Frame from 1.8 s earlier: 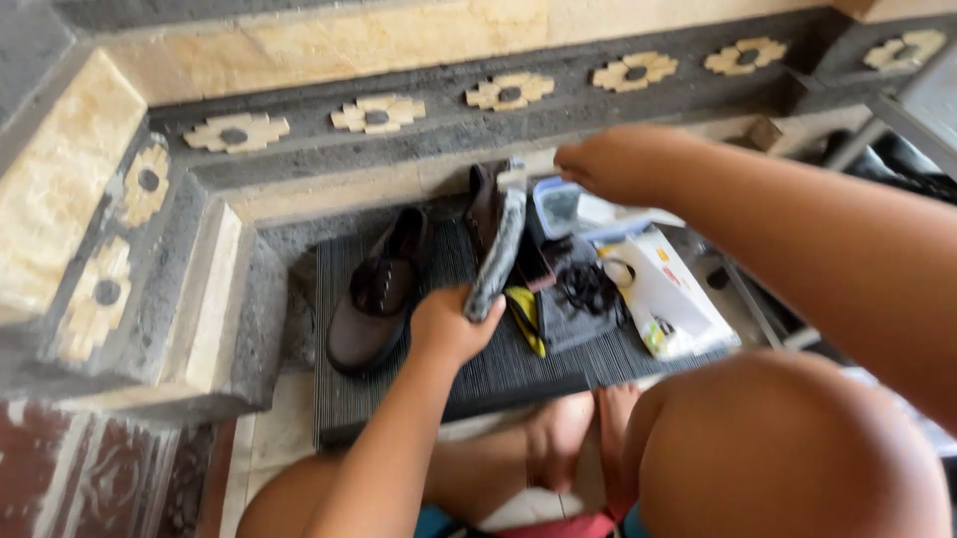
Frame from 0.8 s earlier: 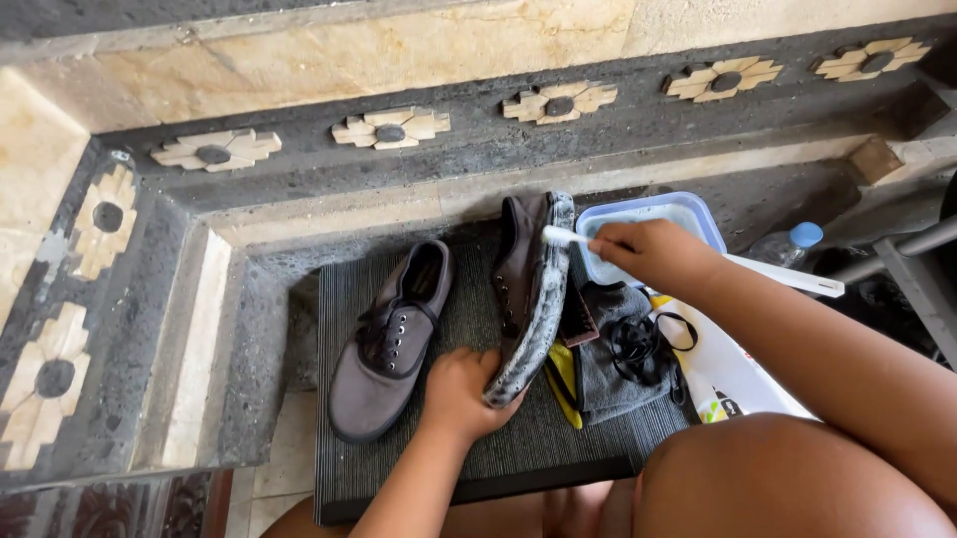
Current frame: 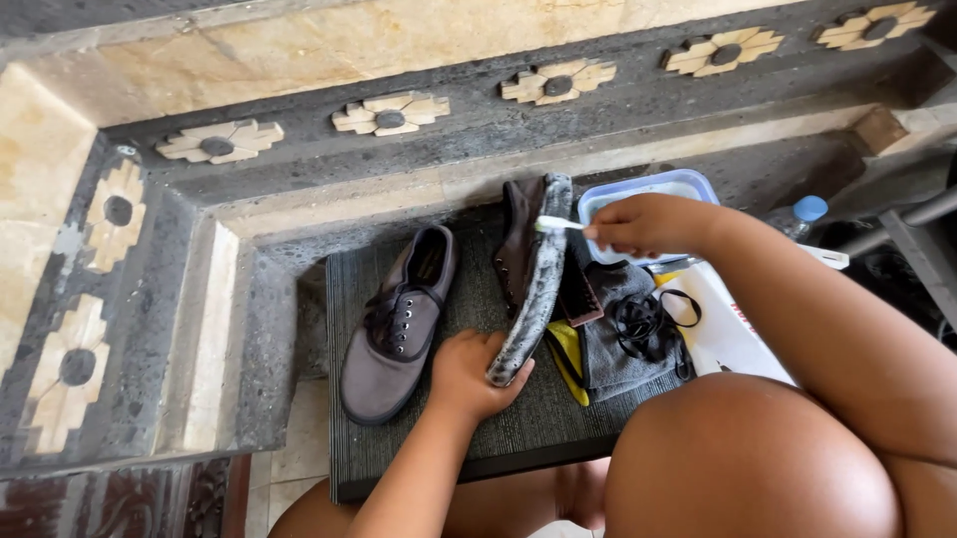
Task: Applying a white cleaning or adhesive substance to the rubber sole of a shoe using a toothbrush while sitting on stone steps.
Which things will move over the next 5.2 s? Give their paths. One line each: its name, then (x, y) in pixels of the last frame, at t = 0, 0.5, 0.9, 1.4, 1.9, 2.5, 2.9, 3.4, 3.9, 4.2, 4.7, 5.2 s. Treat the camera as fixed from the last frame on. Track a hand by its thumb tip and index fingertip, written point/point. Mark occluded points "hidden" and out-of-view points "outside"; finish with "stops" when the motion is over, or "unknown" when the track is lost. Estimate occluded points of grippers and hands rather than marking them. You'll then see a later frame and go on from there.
white and green toothbrush: (601, 232) (599, 204) (612, 198) (596, 205) (607, 205) (624, 223) (622, 238) (616, 223) (623, 237) (619, 234) (597, 251) (597, 237)
right hand: (599, 235)/(605, 253) (594, 203)/(600, 227) (610, 197)/(620, 224) (595, 202)/(600, 227) (598, 203)/(605, 224) (606, 219)/(609, 238) (614, 244)/(618, 260) (598, 216)/(600, 236) (614, 233)/(624, 259) (609, 233)/(624, 257) (590, 258)/(610, 274) (585, 243)/(600, 258)

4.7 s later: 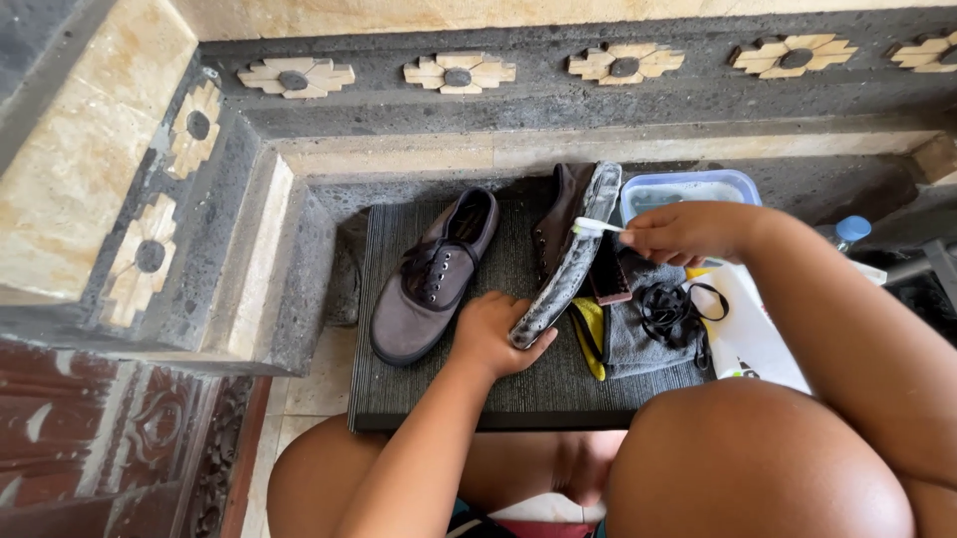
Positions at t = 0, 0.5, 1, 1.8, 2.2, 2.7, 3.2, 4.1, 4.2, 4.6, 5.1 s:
white and green toothbrush: (637, 235) (638, 223) (641, 247) (635, 254) (624, 279) (609, 271) (601, 300) (594, 308) (601, 302) (590, 299) (557, 327)
right hand: (629, 240)/(647, 258) (626, 227)/(637, 244) (627, 249)/(644, 271) (616, 254)/(637, 282) (610, 283)/(634, 305) (596, 278)/(616, 295) (596, 306)/(611, 314) (586, 322)/(604, 325) (597, 310)/(616, 318) (584, 304)/(603, 309) (552, 329)/(589, 332)

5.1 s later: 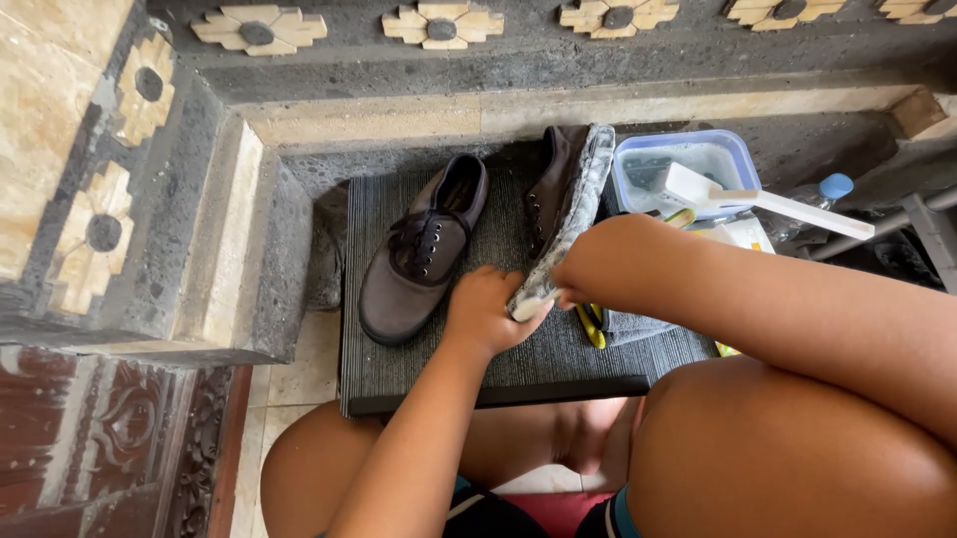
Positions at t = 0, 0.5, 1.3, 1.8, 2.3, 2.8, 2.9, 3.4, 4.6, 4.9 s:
white and green toothbrush: (556, 291) (540, 285) (528, 295) (537, 290) (586, 258) (575, 270) (584, 269) (596, 263) (626, 232) (632, 237)
right hand: (553, 294)/(589, 295) (554, 280)/(594, 288) (563, 284)/(576, 303) (564, 286)/(588, 298) (577, 262)/(609, 260) (572, 272)/(595, 270) (572, 274)/(590, 270) (588, 260)/(605, 277) (621, 232)/(629, 250) (623, 239)/(635, 259)

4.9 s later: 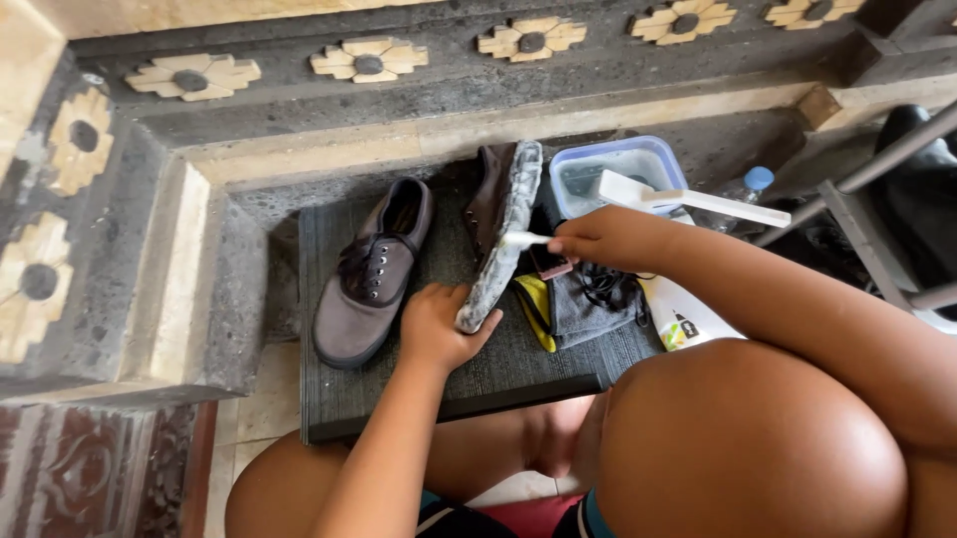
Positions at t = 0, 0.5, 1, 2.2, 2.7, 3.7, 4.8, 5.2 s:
white and green toothbrush: (565, 242) (560, 230) (597, 190) (615, 202) (618, 187) (625, 197) (640, 184) (638, 189)
left hand: (500, 317)/(470, 302) (503, 321)/(472, 274) stops
right hand: (557, 245)/(572, 262) (547, 230)/(573, 254) (587, 209)/(598, 194) (613, 210)/(616, 204) (616, 196)/(616, 184) (625, 209)/(630, 190) (634, 186)/(643, 152) (631, 200)/(636, 181)

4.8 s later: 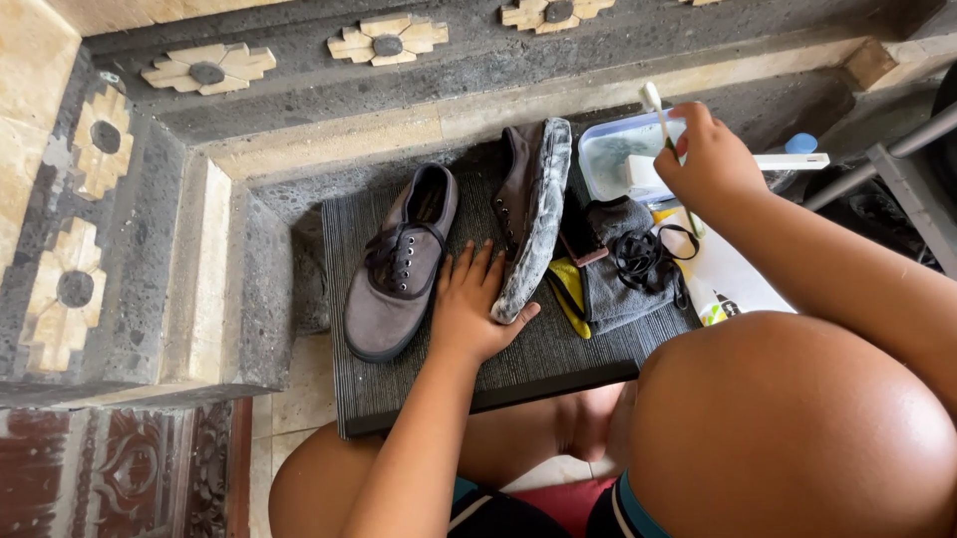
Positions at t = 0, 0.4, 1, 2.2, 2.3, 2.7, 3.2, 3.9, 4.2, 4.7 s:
white and green toothbrush: (673, 154) (671, 160) (655, 146) (601, 186) (611, 161) (610, 148) (618, 182) (618, 185) (609, 188) (612, 169)
long-handled white brush: (733, 163) (745, 164) (729, 151) (710, 146) stops
right hand: (667, 157)/(676, 119) (664, 172)/(668, 151) (650, 162)/(643, 140) (593, 177)/(615, 209) (608, 157)/(611, 174) (611, 139)/(609, 170) (608, 168)/(610, 201) (606, 174)/(612, 211) (599, 171)/(603, 212) (609, 162)/(611, 194)

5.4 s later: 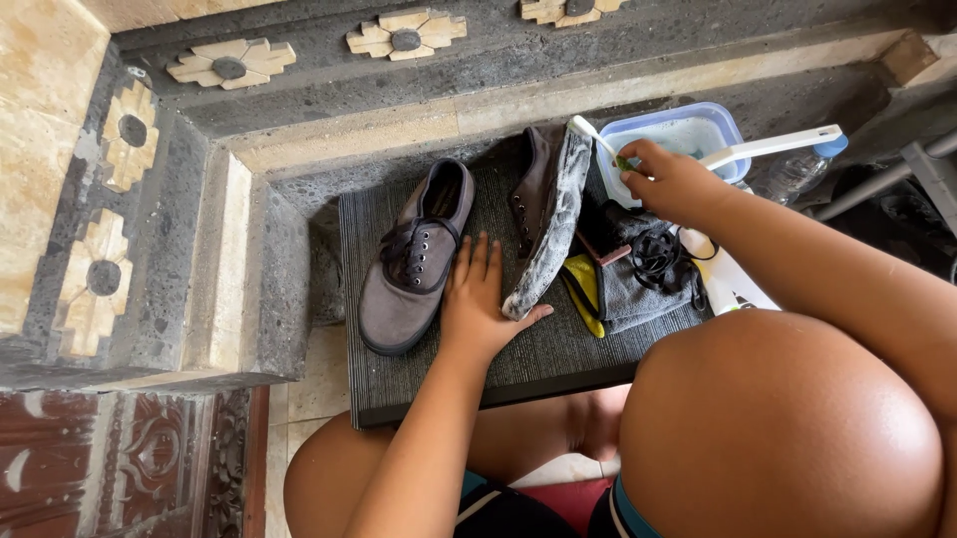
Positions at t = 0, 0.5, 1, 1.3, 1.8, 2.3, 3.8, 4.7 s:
right hand: (626, 180)/(624, 163) (626, 187)/(613, 185) (627, 163)/(628, 185) (629, 159)/(639, 182) (633, 181)/(650, 151) (646, 177)/(633, 158) (634, 179)/(636, 164) (631, 185)/(632, 200)

